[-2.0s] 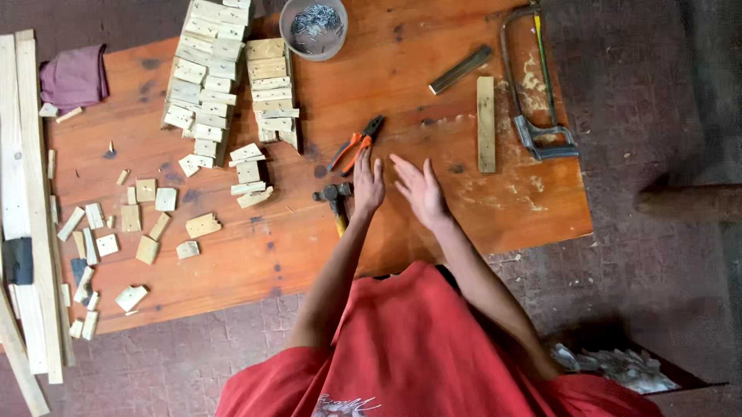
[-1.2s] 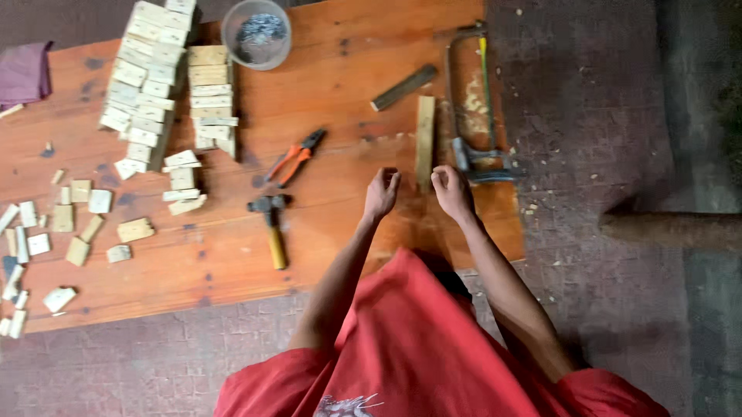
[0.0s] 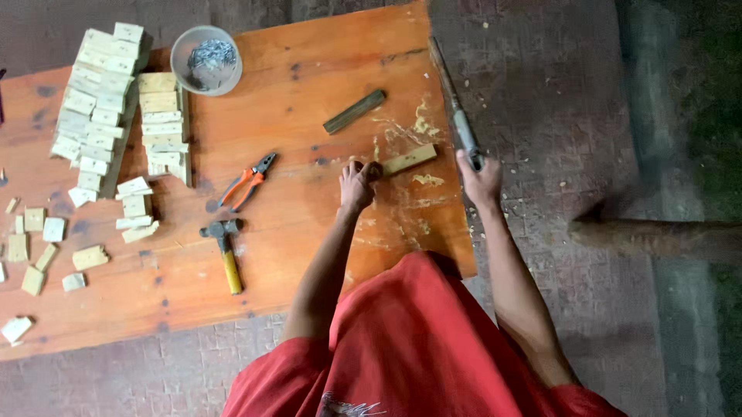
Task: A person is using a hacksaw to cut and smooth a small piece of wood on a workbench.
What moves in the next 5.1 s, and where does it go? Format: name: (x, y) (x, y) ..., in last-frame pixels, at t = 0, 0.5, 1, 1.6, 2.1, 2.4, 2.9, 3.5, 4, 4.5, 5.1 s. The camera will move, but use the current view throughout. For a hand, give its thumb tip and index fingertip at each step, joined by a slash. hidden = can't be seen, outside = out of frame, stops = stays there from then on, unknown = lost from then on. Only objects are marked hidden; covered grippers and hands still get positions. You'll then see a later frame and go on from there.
metal-framed hacksaw: (459, 116) (502, 133) (520, 139) (527, 126) (528, 123) (528, 111) (483, 85) (519, 97) (491, 88) (507, 92) (484, 91)
light wooden slat: (397, 164) (424, 160) (424, 159) (428, 146) stops
left hand: (374, 187)/(373, 167) (393, 181)/(403, 157) (434, 135)/(420, 138) (428, 128)/(432, 122) (429, 127)/(432, 128) (426, 128)/(431, 128) (425, 131)/(428, 131) (438, 123)/(431, 130) (424, 130)/(429, 127) stops
right hand: (460, 152)/(465, 175) (499, 179)/(499, 203) (510, 187)/(515, 210) (518, 185)/(523, 210) (519, 186)/(522, 211) (516, 175)/(519, 201) (476, 120)/(479, 131) (506, 154)/(506, 173) (484, 127)/(482, 144) (498, 142)/(500, 157) (476, 129)/(476, 138)

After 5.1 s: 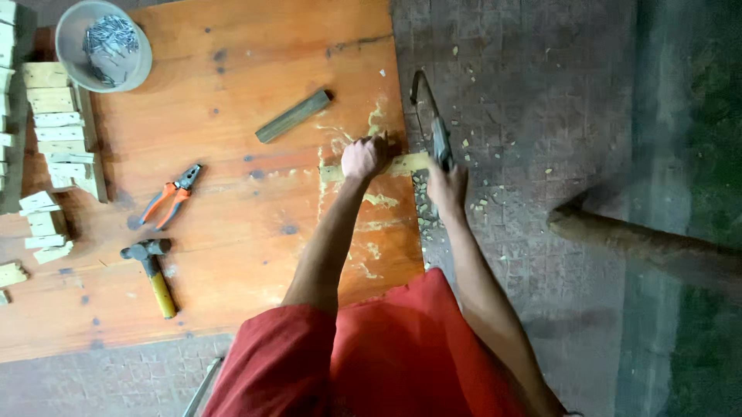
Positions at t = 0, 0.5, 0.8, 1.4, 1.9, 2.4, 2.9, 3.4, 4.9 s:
metal-framed hacksaw: (435, 124) (458, 186) (434, 131) (455, 177) (430, 110) (453, 172) (438, 154) (454, 172) (442, 147)
left hand: (378, 144)/(383, 140) (376, 142)/(382, 137) (377, 143)/(381, 140) (375, 139)/(380, 139) (376, 138)/(381, 137) (378, 141)/(382, 139) (379, 148)/(376, 155) (375, 142)/(377, 142) (379, 142)/(381, 141)
right hand: (428, 161)/(428, 171) (450, 245)/(455, 280) (426, 170)/(426, 191) (444, 226)/(452, 261) (426, 150)/(428, 166) (445, 226)/(450, 258) (431, 192)/(432, 206) (444, 221)/(448, 247) (436, 198)/(439, 214)

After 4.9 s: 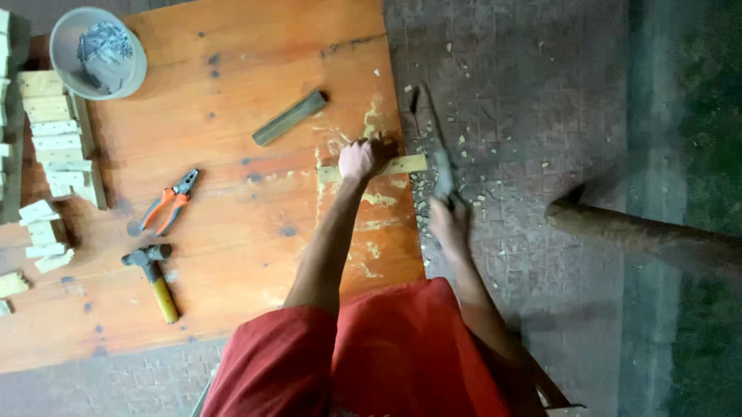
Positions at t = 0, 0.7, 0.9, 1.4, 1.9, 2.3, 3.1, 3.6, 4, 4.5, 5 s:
metal-framed hacksaw: (438, 148) (445, 152) (427, 111) (446, 162) (453, 162) (434, 124) (431, 120) (430, 115) (449, 160) (435, 127) (433, 119)
right hand: (434, 199)/(438, 214) (437, 201)/(442, 217) (424, 153)/(424, 162) (440, 215)/(447, 234) (444, 215)/(450, 231) (426, 152)/(425, 166) (427, 160)/(433, 170) (424, 149)/(425, 169) (443, 208)/(450, 229) (428, 158)/(434, 179) (426, 143)/(429, 158)

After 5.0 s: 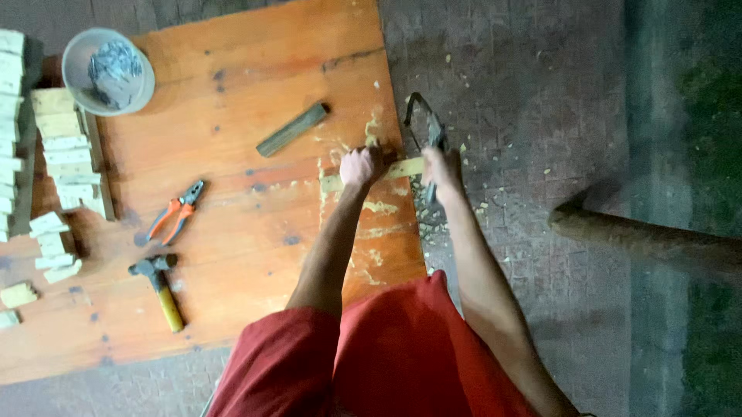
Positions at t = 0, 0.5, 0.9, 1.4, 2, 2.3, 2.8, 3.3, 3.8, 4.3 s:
metal-framed hacksaw: (430, 129) (436, 147) (443, 158) (430, 128) (450, 150) (460, 170) (442, 165) (440, 160) (431, 128) (436, 153)
left hand: (384, 145)/(380, 154) (380, 149)/(380, 152) (379, 154)/(376, 158) (376, 152)/(376, 155) (374, 146)/(376, 146) (398, 162)/(392, 154) (399, 180)/(404, 158) (400, 180)/(406, 154) (404, 183)/(407, 159) (403, 184)/(405, 160)
right hand: (424, 152)/(427, 167) (429, 191)/(436, 208) (434, 205)/(443, 227) (422, 150)/(424, 166) (447, 186)/(463, 208) (456, 202)/(464, 227) (435, 205)/(439, 229) (434, 200)/(439, 219) (424, 157)/(425, 173) (427, 193)/(437, 210)

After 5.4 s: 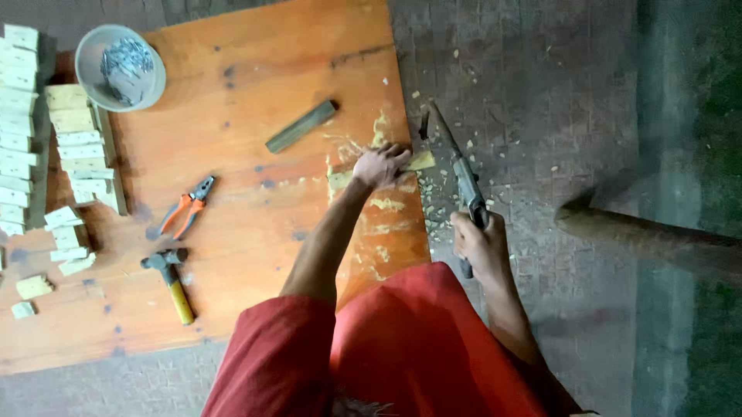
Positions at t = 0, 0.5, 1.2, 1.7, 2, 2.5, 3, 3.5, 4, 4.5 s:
metal-framed hacksaw: (459, 166) (438, 131) (433, 127) (466, 172) (442, 142) (458, 166) (437, 130) (469, 173) (436, 127) (462, 178)
right hand: (452, 214)/(462, 244) (438, 161)/(438, 177) (429, 143)/(434, 157) (463, 216)/(474, 240) (439, 169)/(444, 188) (451, 200)/(459, 222) (435, 157)/(439, 169) (464, 217)/(479, 242) (432, 152)/(437, 169) (454, 229)/(464, 254)

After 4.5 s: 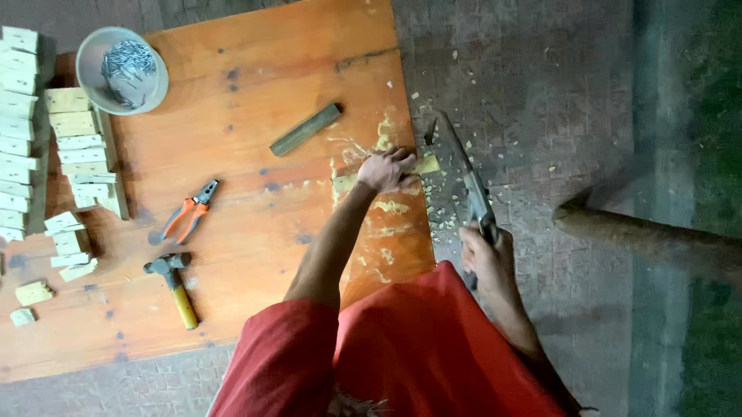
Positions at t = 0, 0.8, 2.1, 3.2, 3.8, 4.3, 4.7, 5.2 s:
metal-framed hacksaw: (468, 178) (456, 157) (466, 166) (475, 168) (452, 135) (447, 134) (446, 141) (467, 163)
right hand: (460, 229)/(471, 254) (448, 202)/(451, 219) (458, 209)/(466, 232) (468, 209)/(475, 228) (441, 158)/(448, 173) (439, 163)/(446, 176) (435, 166)/(441, 191) (460, 199)/(469, 219)

